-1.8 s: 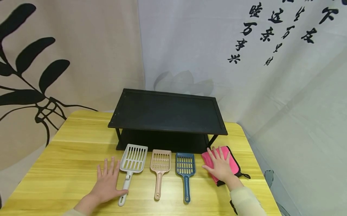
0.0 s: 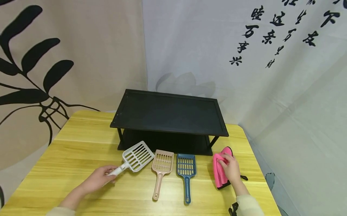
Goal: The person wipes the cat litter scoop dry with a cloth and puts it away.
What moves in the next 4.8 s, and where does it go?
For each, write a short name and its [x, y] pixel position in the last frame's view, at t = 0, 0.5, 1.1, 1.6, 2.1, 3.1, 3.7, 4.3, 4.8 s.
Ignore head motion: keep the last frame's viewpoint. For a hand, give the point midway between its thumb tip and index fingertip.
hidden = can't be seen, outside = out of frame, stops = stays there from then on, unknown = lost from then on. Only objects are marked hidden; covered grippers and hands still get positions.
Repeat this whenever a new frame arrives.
white litter scoop: [132, 161] [139, 159] [152, 160] [163, 159] [164, 165] [165, 163] [169, 164] [170, 162] [171, 160]
pink cloth with black trim: [223, 167] [219, 164] [213, 160] [199, 159] [184, 165] [183, 164] [190, 166] [196, 164] [197, 155]
left hand: [115, 172] [120, 166] [133, 164] [145, 162] [155, 165] [152, 164] stops
right hand: [215, 158] [221, 153] [217, 147] [200, 145] [166, 156] [168, 163] [173, 162] [191, 152] [191, 144]

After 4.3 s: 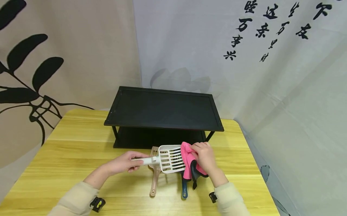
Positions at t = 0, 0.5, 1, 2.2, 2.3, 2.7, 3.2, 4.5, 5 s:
white litter scoop: [165, 159] [167, 157] [169, 164] [161, 147] [161, 148] [161, 150] [162, 162] [155, 154] [150, 139]
pink cloth with black trim: [191, 160] [192, 151] [187, 160] [176, 156] [176, 157] [183, 156] [194, 150] [197, 159] [208, 157]
left hand: [145, 160] [147, 160] [152, 164] [141, 156] [141, 157] [141, 157] [139, 161] [132, 154] [126, 143]
right hand: [186, 149] [186, 140] [171, 150] [170, 148] [169, 149] [183, 143] [199, 139] [199, 141] [213, 140]

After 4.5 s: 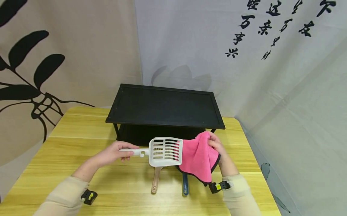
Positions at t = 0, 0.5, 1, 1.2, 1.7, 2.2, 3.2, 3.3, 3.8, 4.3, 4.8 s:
white litter scoop: [157, 152] [152, 137] [146, 120] [142, 116] [137, 112] [134, 110] [132, 103] [132, 102] [131, 99] [131, 97] [131, 96]
pink cloth with black trim: [198, 157] [209, 155] [217, 156] [217, 156] [219, 156] [216, 155] [215, 153] [215, 153] [210, 154] stops
left hand: [133, 151] [127, 140] [124, 128] [122, 125] [120, 122] [120, 127] [125, 125] [125, 126] [125, 125] [123, 122] [126, 126]
right hand: [200, 139] [214, 137] [222, 139] [223, 139] [224, 139] [222, 138] [220, 136] [219, 136] [217, 137] stops

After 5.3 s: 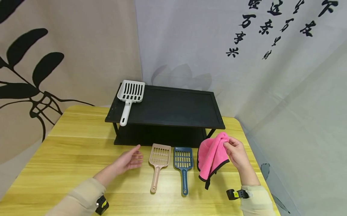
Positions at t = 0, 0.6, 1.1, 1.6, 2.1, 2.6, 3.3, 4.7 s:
beige-pink litter scoop: [159, 162] [159, 162] [157, 162] [157, 159] [156, 151] [163, 151] [164, 152] [166, 154]
pink cloth with black trim: [212, 156] [211, 156] [210, 156] [208, 156] [204, 155] [193, 150] [182, 153] [194, 153]
left hand: [138, 150] [147, 170] [150, 170] [144, 164] [142, 156] [148, 154] [155, 153] [149, 154]
right hand: [219, 140] [218, 140] [216, 141] [214, 140] [210, 139] [199, 137] [168, 149] [189, 142]

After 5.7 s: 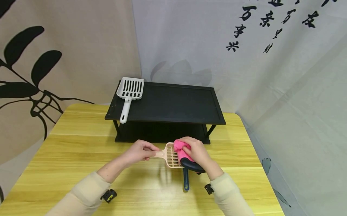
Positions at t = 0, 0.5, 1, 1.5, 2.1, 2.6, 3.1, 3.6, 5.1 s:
beige-pink litter scoop: [170, 155] [166, 150] [164, 142] [168, 145] [171, 145] [170, 155] [169, 161] [166, 156] [163, 137]
pink cloth with black trim: [185, 155] [197, 147] [188, 147] [178, 148] [186, 146] [191, 143] [184, 149] [192, 151] [197, 146]
left hand: [155, 153] [150, 151] [148, 150] [154, 153] [152, 151] [152, 154] [151, 154] [147, 151] [144, 136]
right hand: [176, 144] [196, 133] [190, 133] [181, 135] [192, 134] [191, 133] [181, 138] [188, 137] [205, 132]

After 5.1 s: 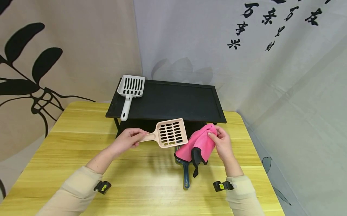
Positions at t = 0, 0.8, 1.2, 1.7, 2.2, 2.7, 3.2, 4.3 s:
beige-pink litter scoop: [163, 135] [160, 116] [158, 111] [159, 110] [158, 107] [155, 104] [156, 100] [158, 94]
left hand: [145, 135] [142, 121] [143, 118] [145, 125] [148, 124] [151, 125] [152, 122] [156, 116]

